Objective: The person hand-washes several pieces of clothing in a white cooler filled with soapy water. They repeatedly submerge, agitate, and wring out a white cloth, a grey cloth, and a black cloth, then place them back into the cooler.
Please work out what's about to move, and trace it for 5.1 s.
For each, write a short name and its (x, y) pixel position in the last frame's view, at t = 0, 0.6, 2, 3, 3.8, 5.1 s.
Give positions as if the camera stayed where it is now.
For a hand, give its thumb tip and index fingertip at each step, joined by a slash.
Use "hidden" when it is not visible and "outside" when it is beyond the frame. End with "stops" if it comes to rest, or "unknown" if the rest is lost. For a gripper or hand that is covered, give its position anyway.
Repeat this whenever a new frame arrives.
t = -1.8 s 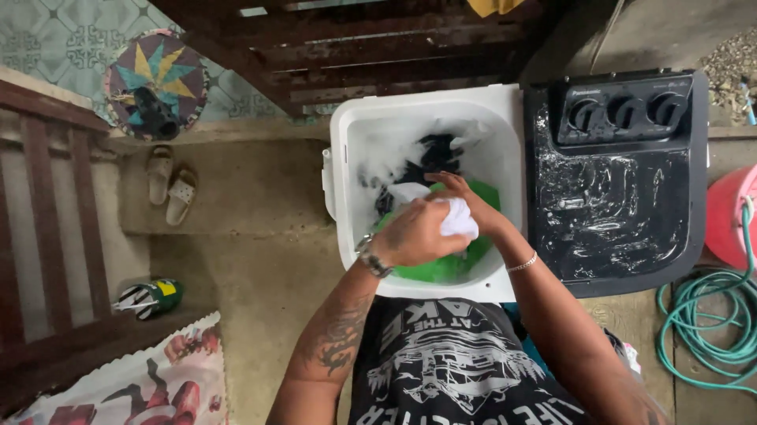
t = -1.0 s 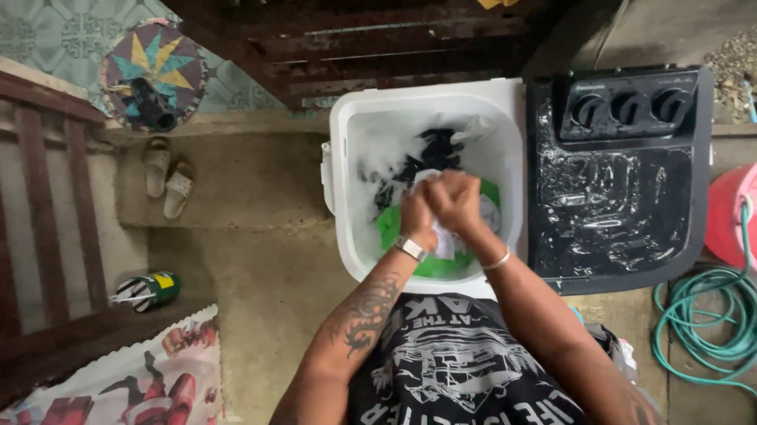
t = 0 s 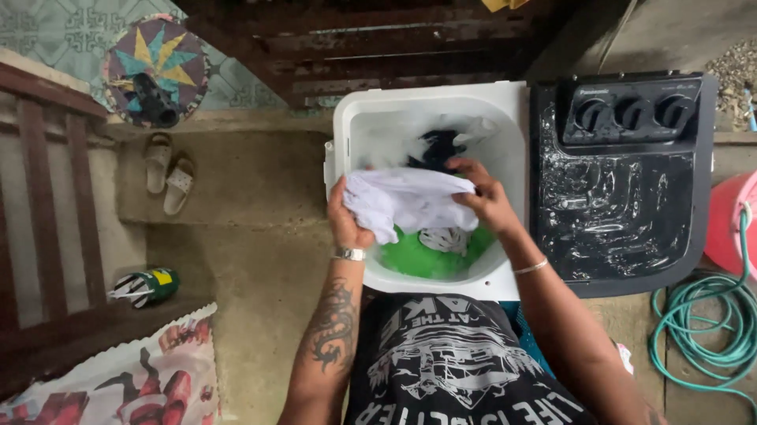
white cloth: (408, 201) (433, 211) (423, 209) (458, 196) (379, 203) (389, 184)
left hand: (355, 168)/(367, 168) (402, 181)/(407, 183) (412, 201)/(417, 198) (438, 220)/(416, 162) (314, 180)/(324, 173) (385, 168)/(380, 151)
right hand: (448, 200)/(447, 187) (403, 209)/(414, 214) (398, 195)/(409, 198) (483, 161)/(469, 163) (451, 212)/(452, 205) (416, 225)/(416, 190)

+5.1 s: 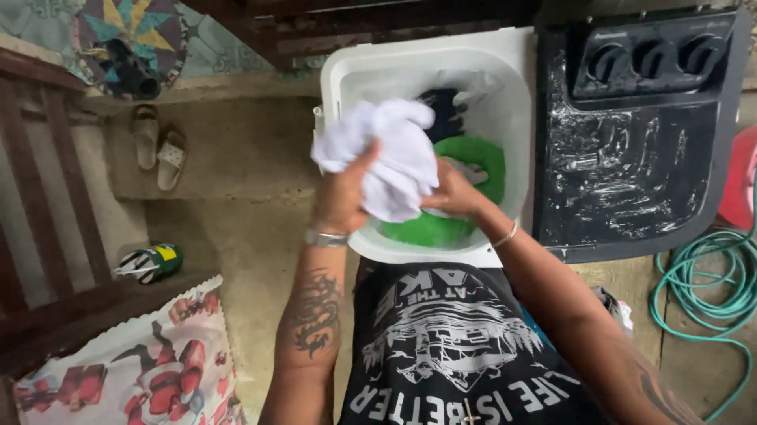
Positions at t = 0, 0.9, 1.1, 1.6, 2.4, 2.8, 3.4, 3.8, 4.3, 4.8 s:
white cloth: (384, 156) (439, 193) (449, 182) (437, 199) (449, 189) (454, 183) (419, 192) (416, 200) (397, 191) (450, 191)
left hand: (378, 140)/(372, 120) (435, 159)/(440, 167) (454, 175)/(451, 170) (447, 194)/(439, 210) (443, 203)/(433, 164) (454, 212)/(467, 173) (402, 157)/(424, 164) (438, 204)/(440, 187) (446, 198)/(443, 191) (441, 168)/(437, 164)
right hand: (416, 198)/(414, 161) (442, 172)/(451, 180) (469, 158)/(485, 176) (456, 214)/(458, 203) (488, 204)/(487, 171) (477, 167)/(455, 169) (402, 214)/(412, 204) (379, 245)/(383, 249) (394, 232)/(399, 235) (454, 224)/(451, 172)

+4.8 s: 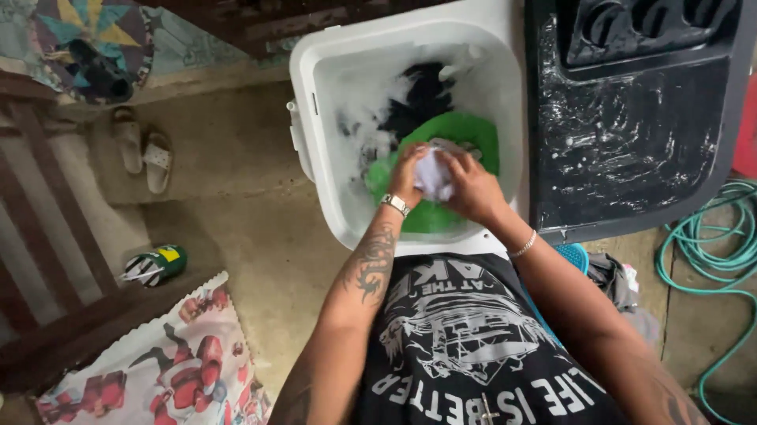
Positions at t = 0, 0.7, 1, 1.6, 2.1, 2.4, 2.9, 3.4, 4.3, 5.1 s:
white cloth: (433, 174) (458, 165) (444, 172) stops
grey cloth: hidden hidden hidden (360, 139) (369, 152) (376, 144) (388, 147) (384, 143) (412, 128) (405, 126)
left hand: (424, 147)/(420, 143) (384, 214)/(369, 209) (381, 207)/(368, 207) (374, 203)/(361, 200) (378, 204)/(364, 200) (384, 179)/(353, 168) (370, 151)/(362, 135) (333, 115)/(342, 115) (432, 138)/(407, 121) (411, 122)/(404, 111)
right hand: (442, 206)/(434, 152) (407, 158)/(412, 150) (374, 135)/(374, 129) (350, 145)/(349, 127) (375, 162)/(379, 141) (388, 160)/(389, 133) (426, 155)/(430, 140) (407, 155)/(413, 148) (461, 118)/(451, 127) (390, 150)/(410, 138)

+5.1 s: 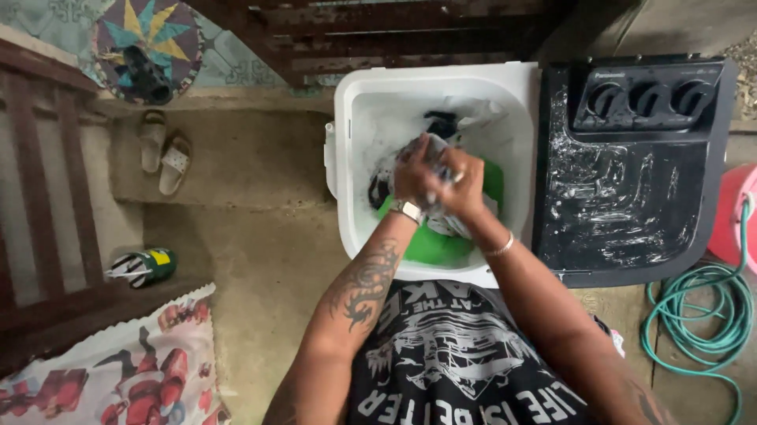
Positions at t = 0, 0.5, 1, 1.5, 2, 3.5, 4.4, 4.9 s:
grey cloth: (435, 163) (446, 166) (420, 145) (416, 162) (431, 173) (384, 165) (423, 182) (407, 179)
left hand: (438, 162)/(434, 151) (439, 150)/(449, 138) (406, 135)/(393, 126) (367, 131)/(359, 116) (421, 156)/(423, 145) (317, 136)/(355, 128) (401, 155)/(424, 152) (365, 161)/(379, 170)
right hand: (422, 180)/(440, 173) (467, 131)/(467, 128) (477, 165)/(473, 155) (462, 169)/(462, 158) (419, 169)/(426, 174) (439, 191)/(446, 182) (453, 151)/(450, 169) (451, 198)/(463, 194)

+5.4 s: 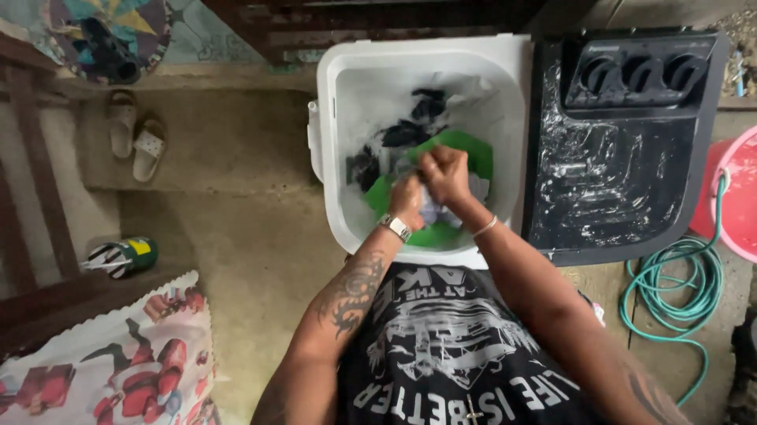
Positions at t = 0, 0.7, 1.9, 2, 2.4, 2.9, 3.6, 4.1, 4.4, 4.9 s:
grey cloth: (431, 198) (424, 182) (418, 178) (424, 179) (415, 180) (425, 171) (398, 173) (382, 173) (390, 167) (396, 174)
left hand: (413, 170)/(404, 151) (404, 148)/(419, 150) (409, 148)/(416, 131) (416, 157)/(420, 137) (394, 171)/(412, 151) (390, 188)/(394, 165) (375, 153)/(378, 146) (355, 151)/(359, 150) (330, 146)/(333, 146) (381, 152)/(370, 146)
right hand: (417, 165)/(429, 177) (445, 195)/(436, 164) (394, 179)/(412, 173) (404, 161)/(421, 165) (420, 131)/(435, 147) (445, 131)/(454, 144) (464, 144)/(454, 142) (415, 175)/(411, 164) (467, 159)/(473, 149) (384, 202)/(404, 193)

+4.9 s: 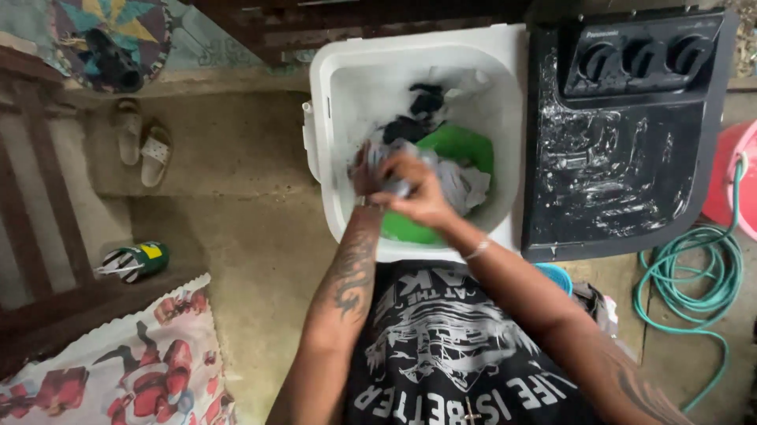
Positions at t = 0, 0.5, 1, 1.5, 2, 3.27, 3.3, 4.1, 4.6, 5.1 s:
grey cloth: (393, 168) (420, 168) (396, 152) (386, 154) (392, 171) (422, 177) (419, 178) (434, 168) (453, 159) (416, 167)
left hand: (379, 146)/(368, 141) (394, 146)/(392, 149) (365, 130)/(359, 132) (377, 148)/(373, 141) (376, 147)/(371, 145) (437, 145)/(438, 154) (433, 143)/(435, 153) (443, 147)/(439, 142) (410, 169)/(403, 151) (391, 116)/(401, 119)
right hand: (379, 197)/(399, 187) (383, 163)/(388, 169) (423, 100)/(430, 117) (391, 149)/(393, 129) (399, 154)/(405, 156) (422, 143)/(427, 164) (413, 151)/(417, 168) (440, 155)/(439, 149) (522, 127)/(519, 123) (409, 181)/(414, 160)

